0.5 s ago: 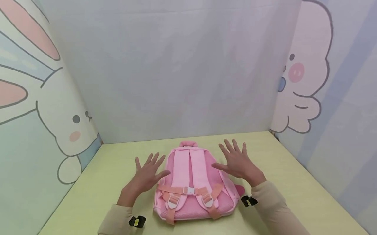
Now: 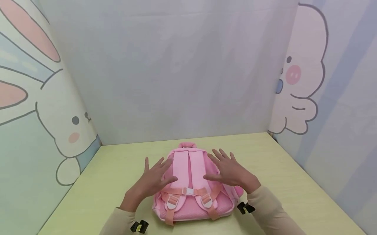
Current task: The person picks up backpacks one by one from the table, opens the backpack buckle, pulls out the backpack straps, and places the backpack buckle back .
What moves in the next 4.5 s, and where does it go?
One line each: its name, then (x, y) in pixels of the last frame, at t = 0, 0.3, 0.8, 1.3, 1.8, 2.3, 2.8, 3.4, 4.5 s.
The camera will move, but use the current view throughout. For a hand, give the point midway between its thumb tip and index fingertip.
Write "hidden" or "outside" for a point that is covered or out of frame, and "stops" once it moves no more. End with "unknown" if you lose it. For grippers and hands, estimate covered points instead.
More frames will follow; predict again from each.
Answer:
left hand: (174, 171) (181, 180) (185, 192) (184, 196) (184, 196) (184, 195) (186, 191) (186, 193) (182, 190)
right hand: (207, 168) (203, 175) (197, 190) (194, 193) (192, 193) (189, 193) (189, 193) (190, 191) (195, 190)

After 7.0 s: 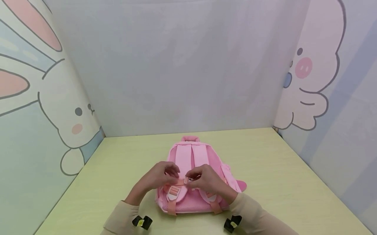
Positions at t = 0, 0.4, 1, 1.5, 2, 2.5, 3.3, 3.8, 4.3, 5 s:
right hand: (185, 185) (185, 185) (185, 185) (188, 184) (191, 184) (190, 183) (189, 184) (189, 183) (189, 180) (190, 178)

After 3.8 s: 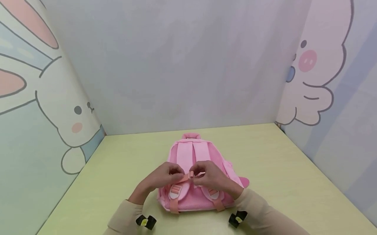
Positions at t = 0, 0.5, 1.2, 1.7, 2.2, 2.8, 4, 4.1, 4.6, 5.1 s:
left hand: (183, 180) (185, 177) (182, 182) (185, 183) (188, 179) (189, 178) (190, 173) (189, 173) (189, 171) (190, 175)

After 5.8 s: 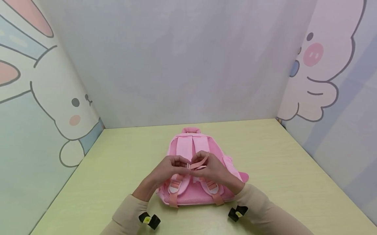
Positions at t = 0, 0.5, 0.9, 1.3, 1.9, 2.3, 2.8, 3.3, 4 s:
pink backpack chest strap with white buckle: (193, 166) (193, 165) (193, 161) (193, 160) (193, 159) (193, 161) (193, 164) (191, 178) (189, 189)
left hand: (190, 170) (192, 174) (189, 173) (185, 172) (183, 171) (185, 172) (186, 177) (188, 181) (189, 184)
right hand: (190, 170) (192, 166) (196, 164) (198, 163) (199, 160) (199, 161) (197, 166) (196, 183) (200, 211)

